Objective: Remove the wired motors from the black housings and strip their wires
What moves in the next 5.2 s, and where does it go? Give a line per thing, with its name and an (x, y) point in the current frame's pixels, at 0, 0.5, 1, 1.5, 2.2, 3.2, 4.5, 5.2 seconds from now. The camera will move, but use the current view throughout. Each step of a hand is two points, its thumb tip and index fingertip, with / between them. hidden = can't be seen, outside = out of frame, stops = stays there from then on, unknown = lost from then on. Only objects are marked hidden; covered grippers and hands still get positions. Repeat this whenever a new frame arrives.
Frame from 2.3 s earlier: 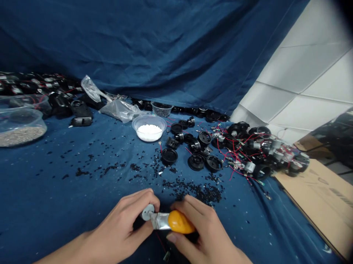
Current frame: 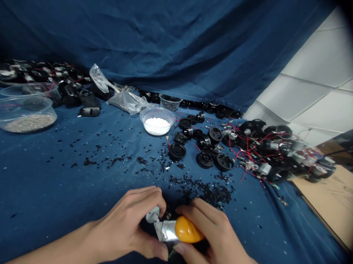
small silver motor with wires: (153, 215) (153, 215) (150, 218) (152, 219) (147, 227) (141, 182) (155, 198) (156, 200)
yellow-handled blade tool: (181, 230) (181, 230) (182, 227) (180, 234) (180, 233) (192, 220) (194, 251) (190, 254)
left hand: outside/(157, 221) (171, 262)/(156, 223) (172, 261)/(152, 225) outside/(155, 224) outside/(150, 229) (155, 185)/(149, 185) (165, 189)/(176, 193) (168, 191)/(178, 197)
right hand: (173, 244)/(175, 218) (174, 240)/(175, 217) (176, 236)/(176, 216) (177, 251)/(176, 219) (175, 246)/(176, 216) (186, 226)/(184, 212) (178, 249)/(161, 218) (175, 251)/(158, 220)

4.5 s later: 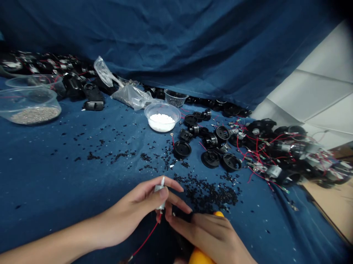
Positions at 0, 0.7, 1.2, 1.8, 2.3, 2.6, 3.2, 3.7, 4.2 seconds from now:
small silver motor with wires: (161, 197) (162, 199) (162, 199) (162, 199) (163, 196) (164, 205) (160, 225) (157, 236) (157, 239)
yellow-handled blade tool: (201, 255) (197, 258) (197, 258) (197, 257) (206, 243) (208, 226) (196, 240) (194, 247) (193, 248)
left hand: (171, 188)/(181, 192) (174, 191)/(184, 197) (174, 188)/(184, 194) (174, 191)/(183, 195) (175, 200)/(184, 190) (179, 224)/(185, 196) outside/(176, 236) outside/(162, 249) outside/(162, 248)
right hand: (183, 252)/(166, 218) (181, 253)/(163, 220) (181, 252)/(162, 220) (177, 255)/(164, 218) (197, 226)/(186, 209) (205, 223)/(193, 202) (196, 234)/(186, 223) (185, 249)/(182, 225) (184, 258)/(178, 221)

